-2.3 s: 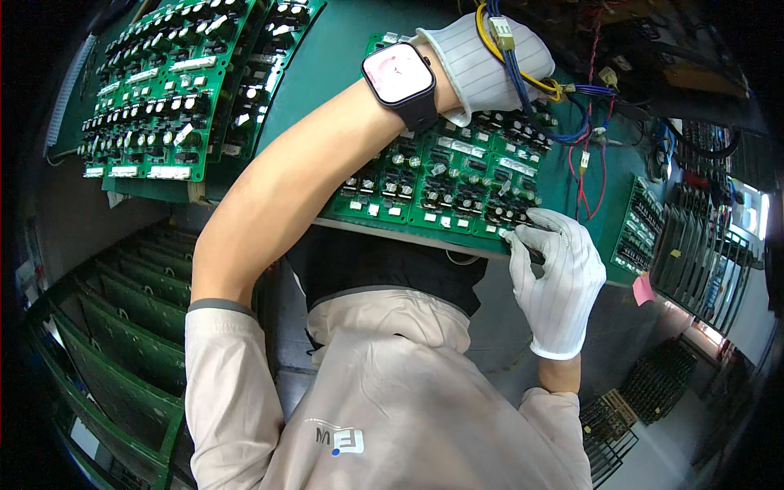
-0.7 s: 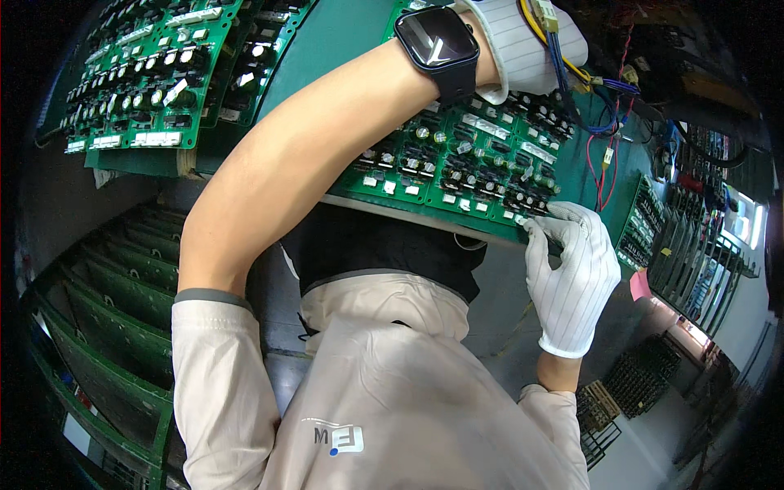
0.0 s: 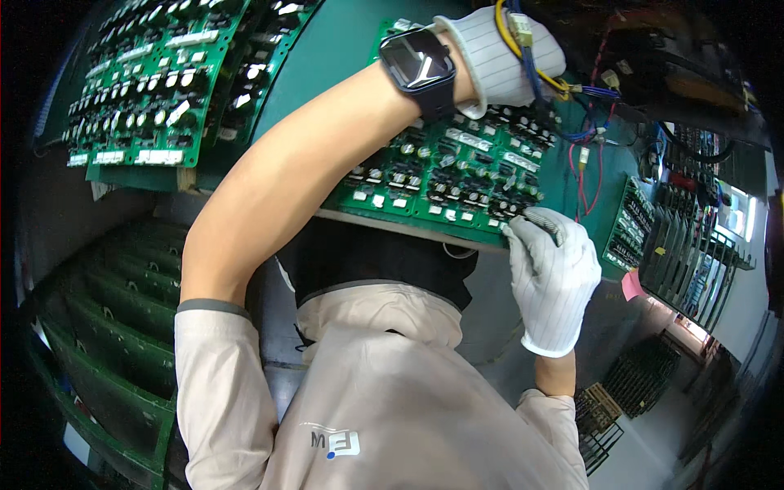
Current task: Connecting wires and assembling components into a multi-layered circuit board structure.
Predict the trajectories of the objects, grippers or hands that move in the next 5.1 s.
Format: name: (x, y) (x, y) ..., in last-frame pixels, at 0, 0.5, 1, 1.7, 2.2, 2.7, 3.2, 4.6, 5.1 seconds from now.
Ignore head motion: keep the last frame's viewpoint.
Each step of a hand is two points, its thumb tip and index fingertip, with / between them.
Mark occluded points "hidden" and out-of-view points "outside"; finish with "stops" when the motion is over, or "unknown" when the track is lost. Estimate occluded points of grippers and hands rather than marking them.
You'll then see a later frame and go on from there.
blue and yellow wire harness with tan connector block: (559, 93) (546, 88) (564, 82) (542, 124) (529, 144) (525, 141) (524, 137) (543, 141) (546, 143)
red and black wire lead with white plug: (581, 206) (577, 210) (560, 242) stops
left hand: (536, 78)/(523, 69) (532, 79)/(530, 66) (565, 93)/(550, 71) (538, 150)/(524, 127) (527, 158)/(509, 136) (521, 152)/(510, 123) (514, 149)/(504, 119) (531, 148)/(522, 132) (529, 147)/(520, 129)
right hand: (519, 233)/(526, 224) (514, 233)/(523, 230) (562, 153)/(571, 129) (543, 159)/(553, 139) (542, 167)/(555, 154) (535, 161)/(547, 137) (539, 154)/(547, 135) (546, 161)/(558, 142) (544, 163)/(557, 150)

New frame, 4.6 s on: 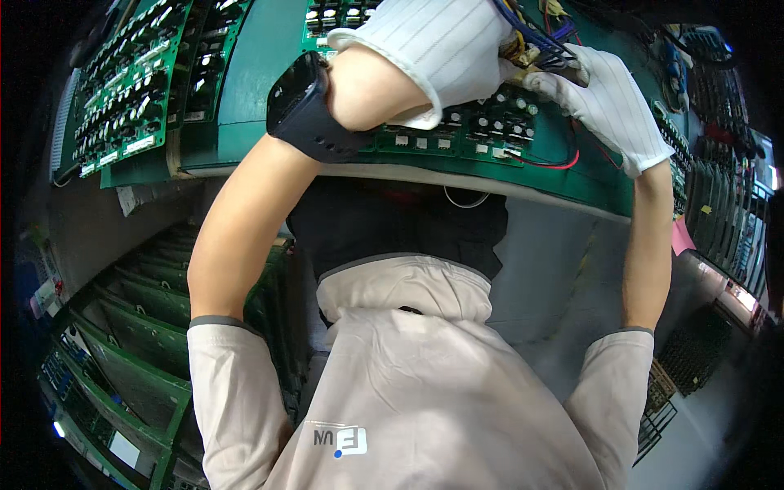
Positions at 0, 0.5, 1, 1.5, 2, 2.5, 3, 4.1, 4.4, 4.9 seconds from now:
blue and yellow wire harness with tan connector block: (524, 56) (527, 56) (510, 60) (509, 56) (502, 94) (490, 79) (477, 85) (517, 64) stops
left hand: (502, 59)/(488, 45) (503, 61)/(489, 46) (481, 65)/(484, 51) (461, 47)/(445, 31) (476, 93)/(465, 76) (467, 84)/(460, 71) (459, 83)/(456, 73) (510, 89)/(500, 67) stops
right hand: (538, 80)/(552, 62) (531, 80)/(551, 70) (562, 77)/(548, 63) (544, 80)/(542, 65) (508, 103)/(524, 95) (505, 94)/(523, 82) (506, 98)/(518, 81) outside outside outside

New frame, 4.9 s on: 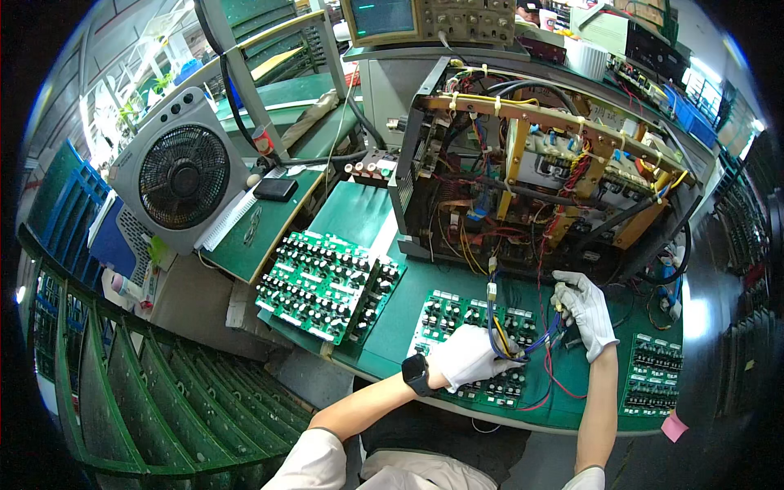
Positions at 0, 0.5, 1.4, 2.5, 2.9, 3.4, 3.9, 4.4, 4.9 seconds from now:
left hand: (516, 363)/(516, 351) (516, 365)/(518, 352) (449, 404)/(466, 362) (452, 392)/(467, 361) (455, 396)/(472, 365) (433, 393)/(432, 340) (421, 388)/(422, 327) (422, 387)/(419, 331) (430, 366)/(410, 322)
right hand: (561, 290)/(558, 278) (559, 292)/(555, 283) (554, 288)/(553, 277) (552, 277)/(548, 270) (553, 284)/(549, 279) (554, 284)/(549, 280) (578, 297)/(577, 284) (559, 344)/(548, 340) (572, 343)/(548, 345)

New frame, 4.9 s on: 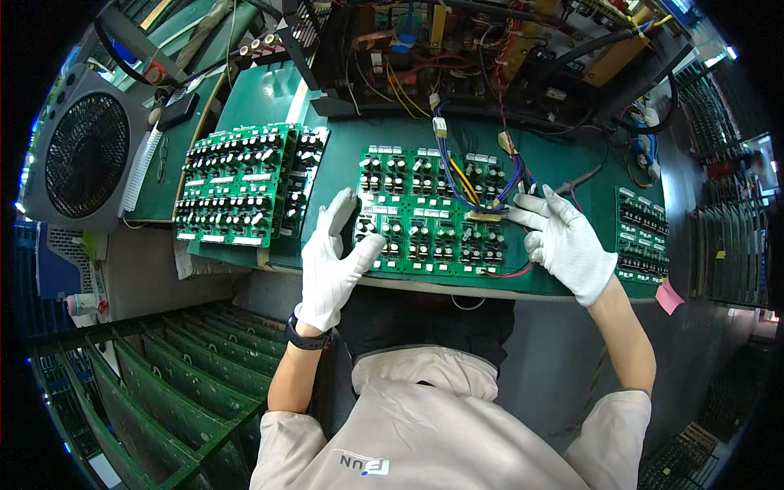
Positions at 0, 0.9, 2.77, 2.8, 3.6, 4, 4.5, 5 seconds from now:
blue and yellow wire harness with tan connector block: (483, 211) (483, 211) (478, 201) (479, 199) (451, 164) (429, 173) (434, 179) (436, 178)
left hand: (384, 241)/(348, 194) (408, 215)/(390, 175) (456, 208)/(477, 196) (456, 206)/(476, 195) (448, 185)/(436, 162) (425, 185)/(423, 166) stops
right hand: (553, 192)/(523, 196) (535, 207)/(523, 201) (505, 207)/(506, 202) (503, 206)/(504, 200) (465, 181)/(471, 171) (451, 183)/(456, 172) (460, 187)/(463, 169) (455, 189)/(461, 171)

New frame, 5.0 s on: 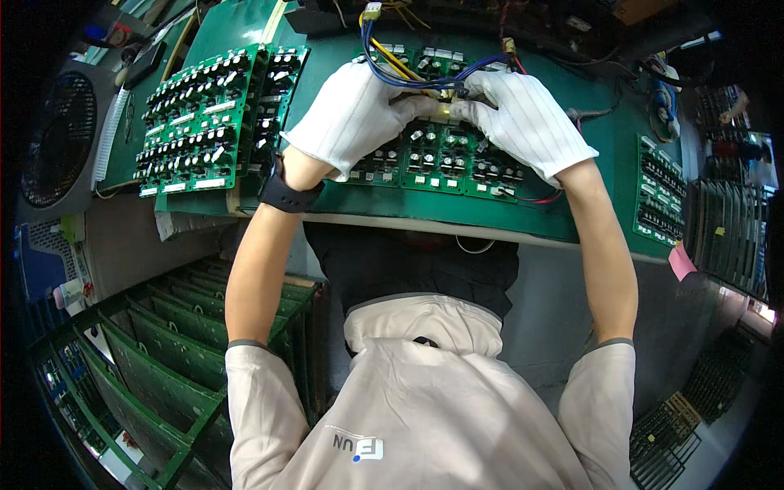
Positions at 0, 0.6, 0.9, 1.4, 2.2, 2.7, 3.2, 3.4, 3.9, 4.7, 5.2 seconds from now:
blue and yellow wire harness with tan connector block: (440, 94) (437, 96) (441, 98) (437, 99) (442, 102) (440, 103) (441, 107) (441, 112) (439, 102) (433, 109) (439, 108)
red and black wire lead with white plug: (546, 200) (546, 200) (546, 200) (546, 200) (546, 200) (546, 200) (546, 200) (546, 200) (546, 200) (546, 200) (543, 160)
left hand: (431, 107)/(425, 90) (425, 105)/(423, 87) (425, 106)/(424, 92) (422, 111)/(419, 99) (427, 113)/(425, 97) (426, 112)/(425, 96) (425, 112)/(417, 94) (426, 115)/(417, 100) (428, 109)/(422, 92) (414, 117)/(417, 103) (388, 99)/(420, 83)
right hand: (462, 111)/(468, 91) (465, 113)/(470, 93) (466, 117)/(472, 99) (463, 115)/(468, 98) (464, 117)/(474, 102) (464, 116)/(480, 105) (465, 117)/(477, 106) (466, 121)/(477, 110) (448, 119)/(484, 112) (455, 120)/(474, 113) (504, 201)/(510, 186)

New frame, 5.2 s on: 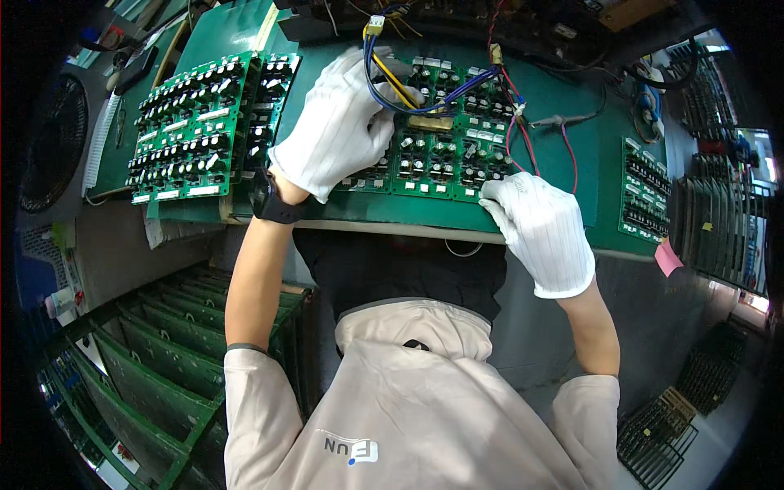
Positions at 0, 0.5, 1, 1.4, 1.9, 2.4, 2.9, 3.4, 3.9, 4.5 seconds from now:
blue and yellow wire harness with tan connector block: (429, 115) (429, 115) (438, 117) (436, 116) (442, 120) (445, 96) (440, 123) (417, 119) (427, 126) (429, 123)
red and black wire lead with white plug: (529, 165) (525, 167) (498, 140) (497, 139) (501, 144) (511, 132) (510, 156) (498, 197) stops
left hand: (380, 108)/(411, 92) (391, 115)/(406, 101) (420, 122)/(409, 100) (420, 118)/(410, 79) (427, 124)/(417, 103) (411, 106)/(403, 76) (412, 131)/(415, 84) (405, 125)/(399, 99) (413, 133)/(414, 84) (409, 135)/(404, 81)
right hand: (492, 205)/(498, 191) (503, 207)/(500, 199) (455, 192)/(458, 183) (444, 190)/(449, 180) (451, 193)/(456, 187) (447, 183)/(450, 179) (439, 198)/(452, 203) (512, 146)/(510, 134) (497, 82)/(489, 51) (503, 48)/(499, 52)

